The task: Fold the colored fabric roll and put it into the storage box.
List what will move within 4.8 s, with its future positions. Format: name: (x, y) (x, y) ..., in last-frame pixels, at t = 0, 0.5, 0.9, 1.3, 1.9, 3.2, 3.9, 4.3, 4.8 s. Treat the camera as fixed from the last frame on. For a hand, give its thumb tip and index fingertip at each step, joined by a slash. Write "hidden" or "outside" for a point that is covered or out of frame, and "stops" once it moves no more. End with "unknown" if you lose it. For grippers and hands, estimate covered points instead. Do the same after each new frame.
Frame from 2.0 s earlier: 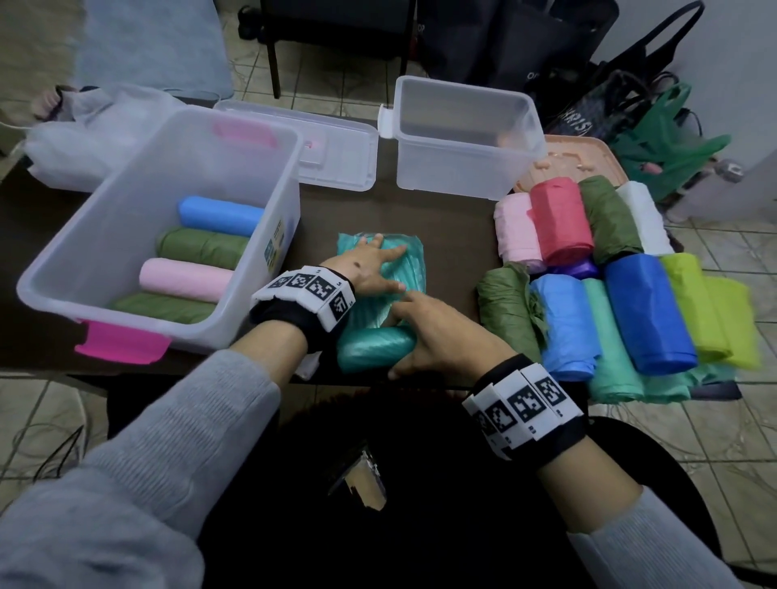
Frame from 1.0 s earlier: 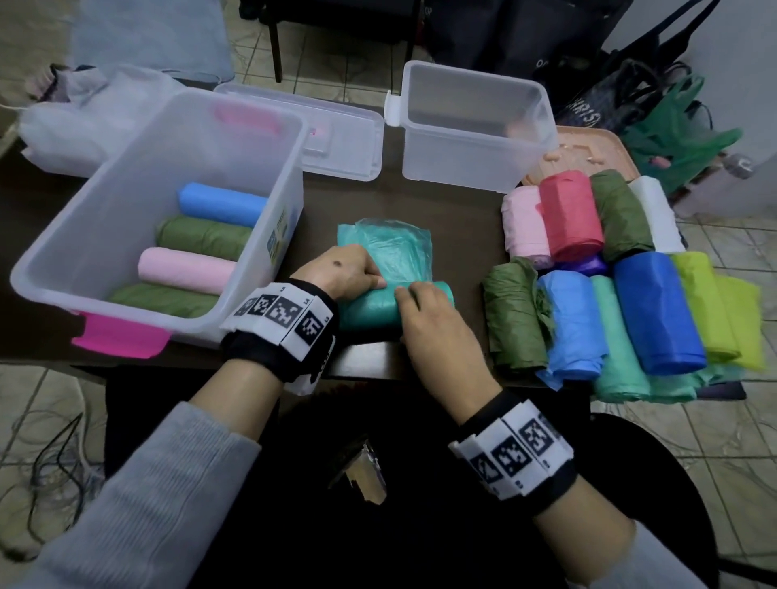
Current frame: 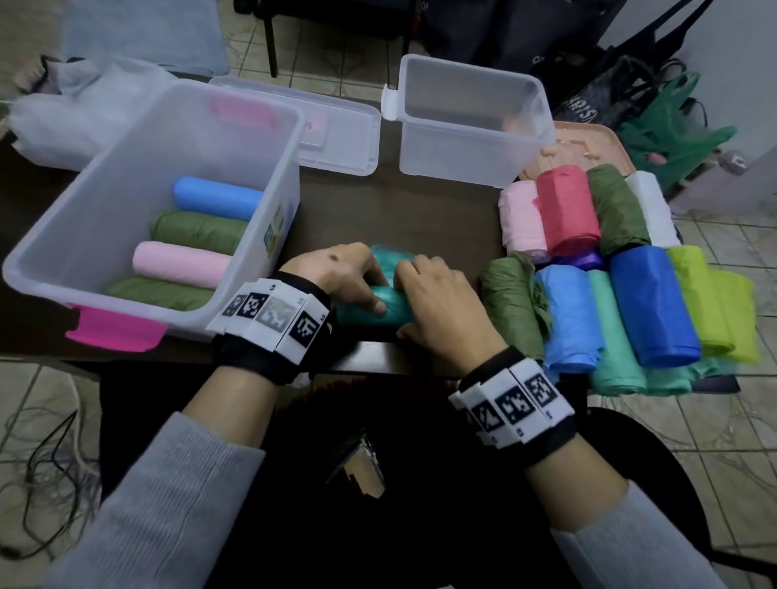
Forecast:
teal fabric roll: (386, 302) (395, 290) (389, 291) (388, 299) (364, 257) (250, 148) (228, 143) (247, 154) (239, 173)
clear storage box with pink latches: (168, 214) (168, 214) (168, 214) (168, 214) (168, 214) (195, 209) (192, 208) (189, 206) (199, 207)
left hand: (384, 310)/(389, 293) (391, 281)/(388, 263) (390, 279)/(393, 268) (390, 283)/(397, 268) outside (45, 218)/(61, 213) (39, 226)/(53, 217) (49, 211)/(57, 208) (46, 214)/(52, 209)
right hand: (399, 326)/(398, 279) (394, 294)/(393, 274) (375, 328)/(395, 276) (368, 316)/(399, 292) (347, 238)/(369, 261) (253, 132)/(284, 134) (255, 146)/(249, 124) (286, 168)/(259, 121) (322, 138)/(355, 117)

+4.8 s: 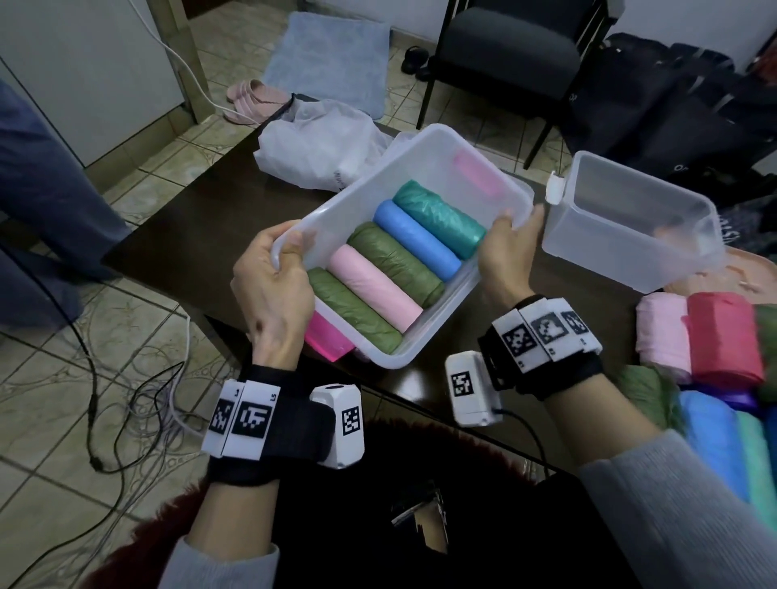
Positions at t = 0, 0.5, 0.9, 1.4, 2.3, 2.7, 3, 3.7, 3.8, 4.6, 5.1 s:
olive green fabric roll: (649, 396) (649, 396) (649, 396) (650, 427) (547, 340) (542, 359) (537, 386) (534, 402) (525, 400) (510, 403) (522, 397)
clear storage box with pink latches: (401, 245) (383, 247) stops
left hand: (301, 223)/(306, 220) (287, 229)/(291, 222) (291, 214)/(249, 194) (536, 356)/(540, 331) (487, 308)/(470, 297) (540, 327)/(501, 323) (548, 347)/(530, 332) (594, 275)/(599, 261) (554, 340)/(556, 316) (535, 357)/(548, 319) (549, 348)/(562, 308)
right hand: (508, 213)/(537, 200) (471, 202)/(457, 203) (543, 276)/(540, 259) (644, 396)/(654, 398) (546, 336)/(557, 325) (523, 395)/(544, 357) (513, 425)/(525, 371) (520, 429)/(503, 378) (517, 432)/(507, 382) (498, 438)/(487, 384) (509, 417)/(503, 374)

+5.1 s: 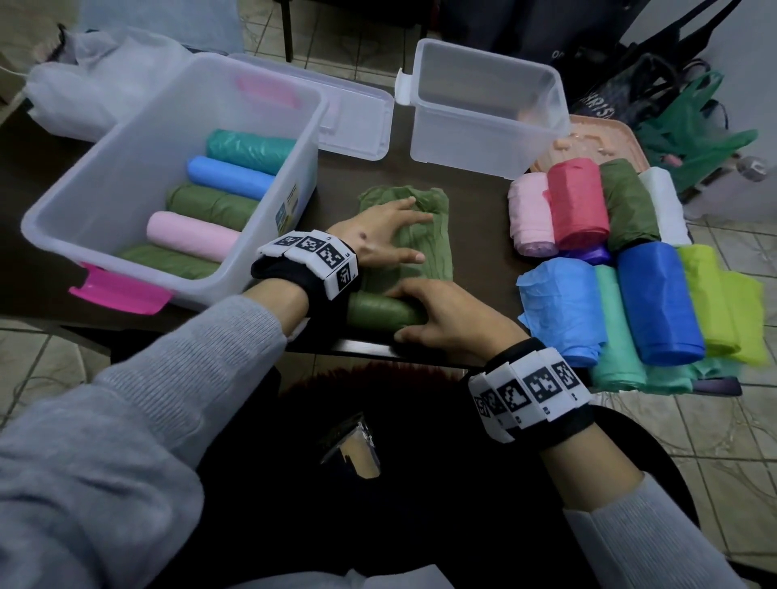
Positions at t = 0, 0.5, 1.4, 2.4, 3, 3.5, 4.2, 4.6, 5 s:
olive green fabric roll: (391, 307) (395, 287) (398, 255) (398, 279) (403, 261) (401, 257) (397, 258) (376, 206) (168, 131)
clear storage box with pink latches: (187, 186) (187, 186) (187, 186) (187, 186) (187, 186) (187, 186) (187, 186) (187, 186) (168, 197)
left hand: (423, 255)/(430, 212) (420, 249)/(400, 252) (387, 266)/(398, 248) (385, 295)/(394, 261) (399, 275)/(399, 247) (398, 260)/(400, 239) (398, 248)/(398, 206) (241, 85)/(213, 4) (37, 170)/(94, 210)
right hand: (392, 331)/(382, 292) (402, 283)/(398, 283) (418, 271)/(409, 246) (414, 295)/(406, 269) (399, 291)/(404, 256) (389, 302)/(398, 228) (391, 273)/(402, 242) (374, 193)/(364, 209) (137, 111)/(153, 142)

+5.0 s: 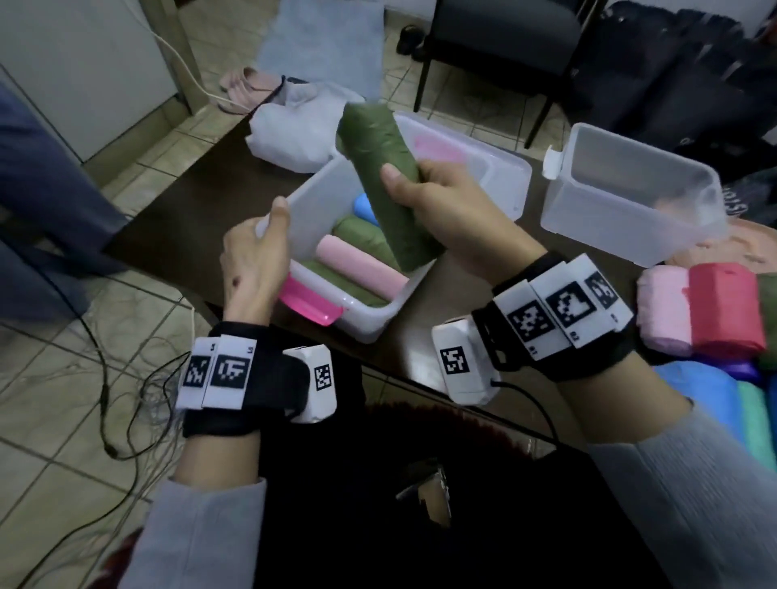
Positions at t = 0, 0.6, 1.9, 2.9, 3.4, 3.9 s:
olive green fabric roll: (388, 185) (321, 285) (348, 264) stops
light blue fabric roll: (704, 391) (704, 391) (704, 391) (704, 391) (704, 391) (675, 412)
clear storage box with pink latches: (358, 231) (378, 212) (378, 213) (379, 225) stops
left hand: (277, 194)/(295, 228) (254, 225)/(279, 225) (258, 219)/(278, 222) (281, 198)/(292, 207) (574, 274)/(569, 236) (549, 357)/(532, 315)
right hand: (375, 167)/(374, 191) (304, 268)/(327, 253) (431, 190)/(459, 152) (450, 229)/(443, 215) (586, 296)/(580, 279) (681, 391)/(721, 392)

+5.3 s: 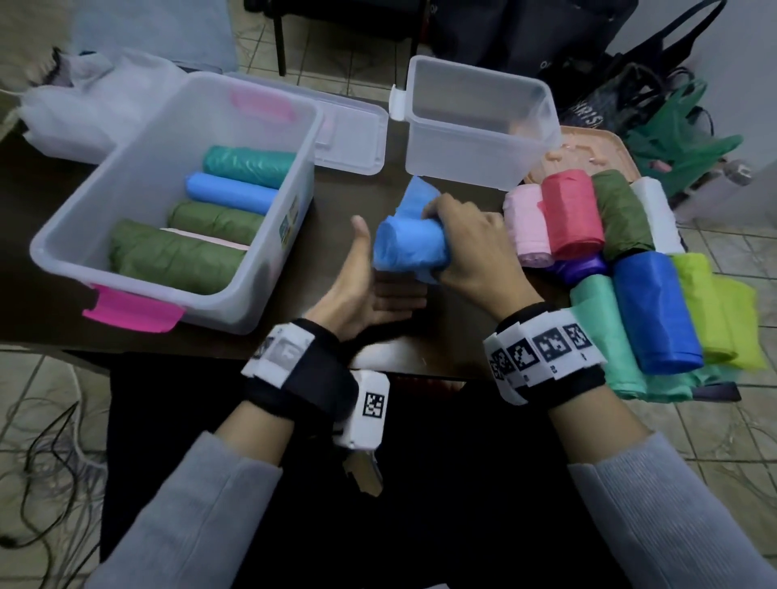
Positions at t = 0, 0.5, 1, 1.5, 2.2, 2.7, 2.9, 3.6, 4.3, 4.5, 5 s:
light blue fabric roll: (415, 242) (401, 300) (400, 307) (396, 325) (398, 331) (384, 336) (385, 336) (393, 321) (398, 302) (397, 294) (395, 307)
left hand: (358, 218)/(422, 268) (396, 259)/(397, 268) (401, 256)/(393, 252) (401, 257)/(395, 260) (417, 281)/(426, 250) (416, 285)/(426, 253) (417, 286)/(428, 253) (398, 259)/(399, 257) (383, 285)/(393, 272) (388, 284)/(388, 271) (383, 328)/(387, 295)
right hand: (435, 262)/(425, 220) (419, 328)/(398, 285) (410, 347)/(403, 291) (403, 350)/(391, 311) (408, 351)/(391, 313) (392, 356)/(370, 319) (392, 356)/(370, 318) (392, 348)/(394, 305) (421, 321)/(413, 303) (417, 305)/(409, 289) (406, 328)/(403, 293)

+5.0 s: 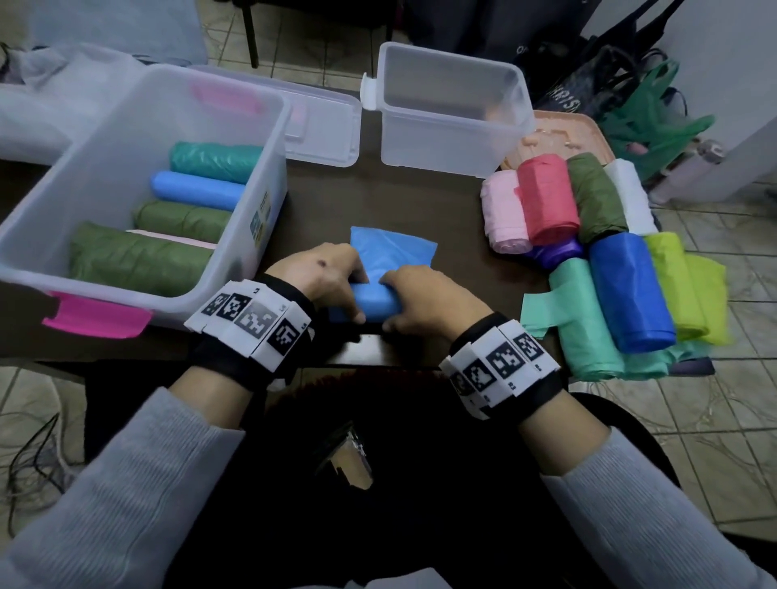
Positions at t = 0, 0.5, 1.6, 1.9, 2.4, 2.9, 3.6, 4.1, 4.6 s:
olive green fabric roll: (140, 260) (140, 260) (140, 260) (140, 260) (140, 260) (140, 260) (140, 260) (131, 282) (112, 279)
light blue fabric roll: (374, 299) (375, 288) (370, 286) (366, 285) (333, 152) (110, 153) (141, 220) (123, 204) (123, 204)
clear storage box with pink latches: (154, 200) (154, 200) (154, 200) (154, 200) (154, 200) (139, 196) (101, 172) stops
left hand: (362, 321)/(367, 288) (369, 299)/(366, 263) (366, 288)/(368, 261) (367, 279)/(368, 237) outside (4, 192)/(46, 237) outside/(40, 256) outside/(42, 253) outside/(43, 250)
right hand: (386, 320)/(383, 285) (383, 301)/(376, 268) (366, 311)/(374, 260) (374, 316)/(385, 275) (323, 153)/(336, 155) (120, 174)/(155, 142) (111, 212)/(139, 156) (123, 252)/(146, 247) (124, 289)/(136, 262)

